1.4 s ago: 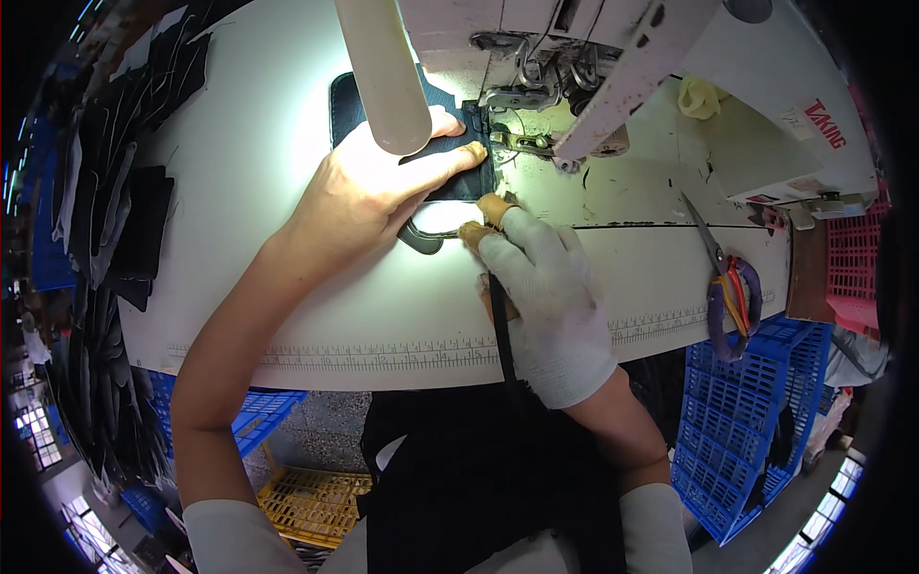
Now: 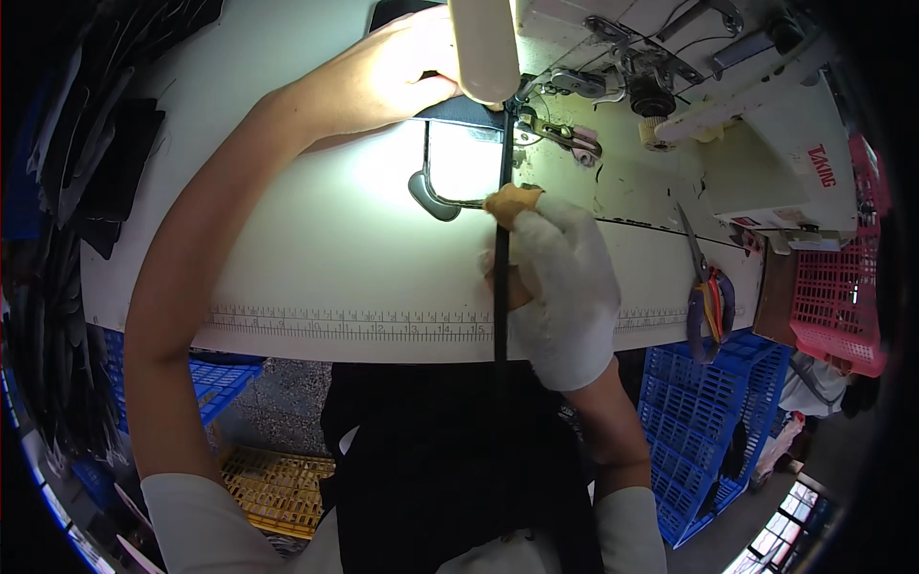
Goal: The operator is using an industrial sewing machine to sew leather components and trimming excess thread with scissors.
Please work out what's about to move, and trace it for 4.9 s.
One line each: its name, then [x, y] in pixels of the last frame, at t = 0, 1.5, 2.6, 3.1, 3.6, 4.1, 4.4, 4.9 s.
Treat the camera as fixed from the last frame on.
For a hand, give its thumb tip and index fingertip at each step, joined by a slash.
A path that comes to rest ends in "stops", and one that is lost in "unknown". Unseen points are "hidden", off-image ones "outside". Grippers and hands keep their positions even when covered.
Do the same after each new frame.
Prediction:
dark fabric panel with gray flap: [438, 72] [415, 111] [428, 164] [438, 132] [439, 85] [429, 74] [435, 79] [432, 82]
black binding strip: [501, 280] [650, 205] [522, 277] [501, 289] [498, 285] [590, 252] [519, 281] [625, 232]
left hand: [467, 91]/[495, 58] [450, 102]/[492, 117] [474, 202]/[497, 172] [449, 189]/[472, 164] [454, 130]/[475, 104] [461, 132]/[489, 112] [458, 127]/[470, 117] [476, 106]/[503, 96]
right hand: [493, 251]/[500, 200] [558, 156]/[559, 118] [525, 245]/[522, 205] [507, 259]/[504, 222] [500, 265]/[498, 221] [543, 222]/[552, 184] [521, 235]/[524, 197] [548, 166]/[557, 137]

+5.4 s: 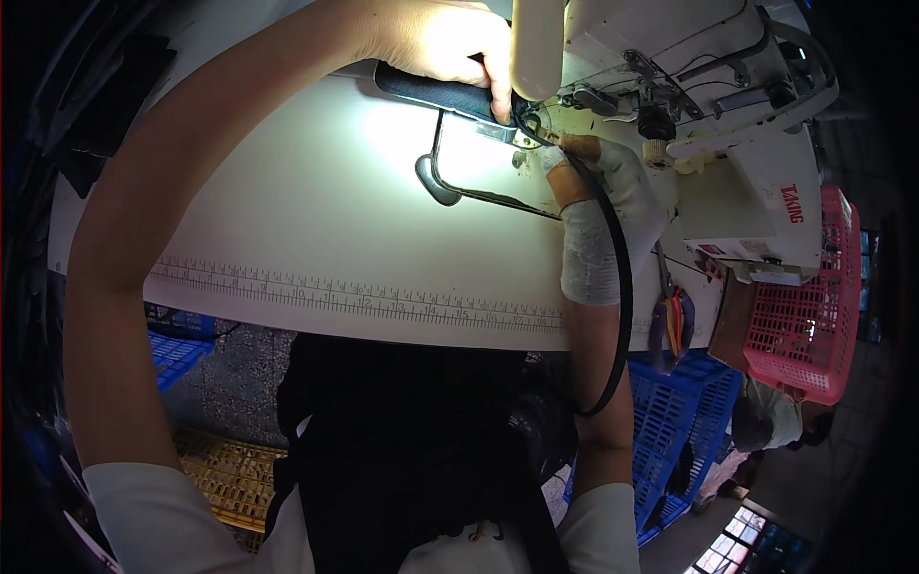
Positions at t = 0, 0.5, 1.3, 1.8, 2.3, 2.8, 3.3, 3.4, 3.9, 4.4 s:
dark fabric panel with gray flap: [448, 69] [439, 106] [444, 159] [438, 136] [448, 91] [422, 98] [400, 85] [439, 95] [467, 82] [459, 69]
black binding strip: [615, 230] [636, 225] [635, 227] [496, 279] [486, 264] [471, 270] [459, 297] [462, 291] [478, 278] [538, 262]
left hand: [502, 82]/[527, 80] [478, 109]/[507, 113] [461, 162]/[496, 157] [454, 205]/[485, 187] [445, 140]/[485, 125] [360, 86]/[348, 30] outside outside [457, 94]/[478, 69] [468, 92]/[488, 87]
right hand: [551, 168]/[561, 139] [557, 163]/[567, 136] [539, 171]/[549, 138] [493, 270]/[502, 228] [485, 259]/[494, 216] [486, 246]/[494, 203] [473, 260]/[484, 215] [472, 266]/[476, 218] [485, 270]/[488, 222] [512, 225]/[524, 182]

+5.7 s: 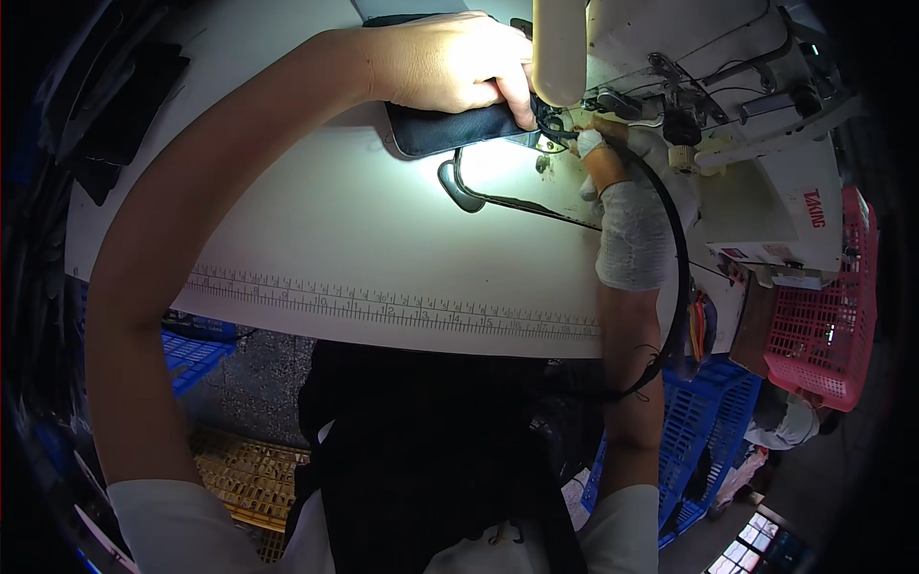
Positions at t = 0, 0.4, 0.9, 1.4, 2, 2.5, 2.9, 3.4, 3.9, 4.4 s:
dark fabric panel with gray flap: [452, 92] [452, 117] [459, 142] [459, 164] [455, 147] [475, 107] [470, 79] [467, 75] [457, 73] [454, 123]
black binding strip: [672, 222] [668, 220] [665, 224] [692, 221] [492, 302] [494, 288] [497, 289] [636, 235] [646, 227] [656, 231]
left hand: [498, 105]/[529, 118] [489, 99]/[526, 124] [482, 129]/[515, 141] [475, 161]/[513, 162] [468, 210]/[496, 201] [469, 148]/[508, 134] [484, 110]/[507, 97] [485, 91]/[513, 114] [495, 82]/[531, 106] [488, 108]/[525, 129]
right hand: [582, 142]/[592, 124] [579, 142]/[592, 123] [574, 156]/[577, 131] [591, 151]/[590, 133] [507, 293]/[503, 247] [503, 267]/[504, 226] [502, 283]/[500, 245] [586, 172]/[588, 134] [578, 163]/[582, 137] [585, 146]/[592, 135]

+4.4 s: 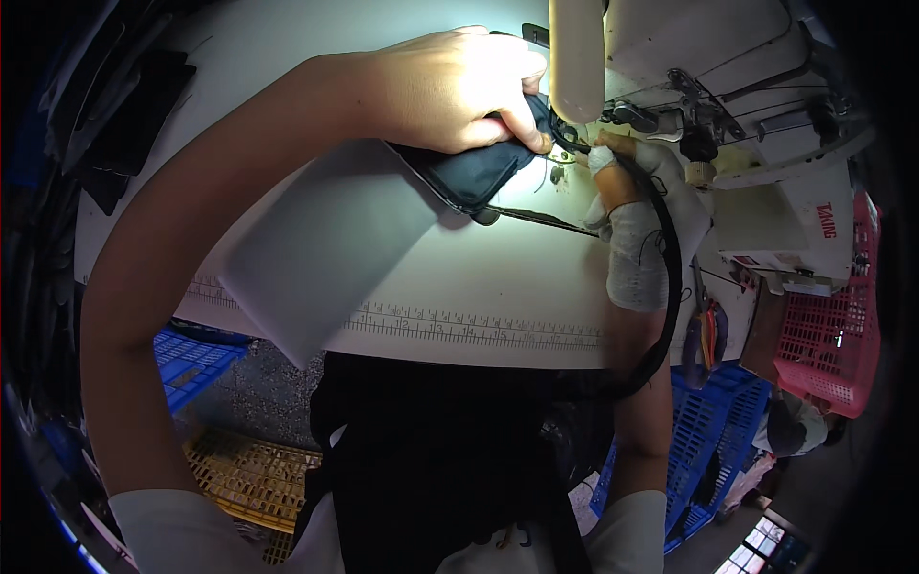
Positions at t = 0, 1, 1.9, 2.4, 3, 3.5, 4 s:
dark fabric panel with gray flap: [467, 132] [468, 165] [468, 146] [471, 152] [453, 145] stops
black binding strip: [669, 241] [541, 300] [511, 291] [544, 281] [545, 285] stops
scissors with purple handles: [702, 323] [702, 323] [702, 323] [690, 307] [680, 292] [682, 292] hidden
left hand: [501, 117]/[538, 137] [511, 209]/[533, 191] [493, 199]/[514, 183] [504, 193]/[525, 175] [559, 198]/[527, 173] [556, 197]/[534, 167] [548, 201]/[527, 168]
right hand: [599, 155]/[605, 143] [540, 256]/[559, 202] [526, 250]/[527, 210] [694, 342]/[709, 323] [688, 316]/[694, 296] [688, 327]/[699, 303] unknown

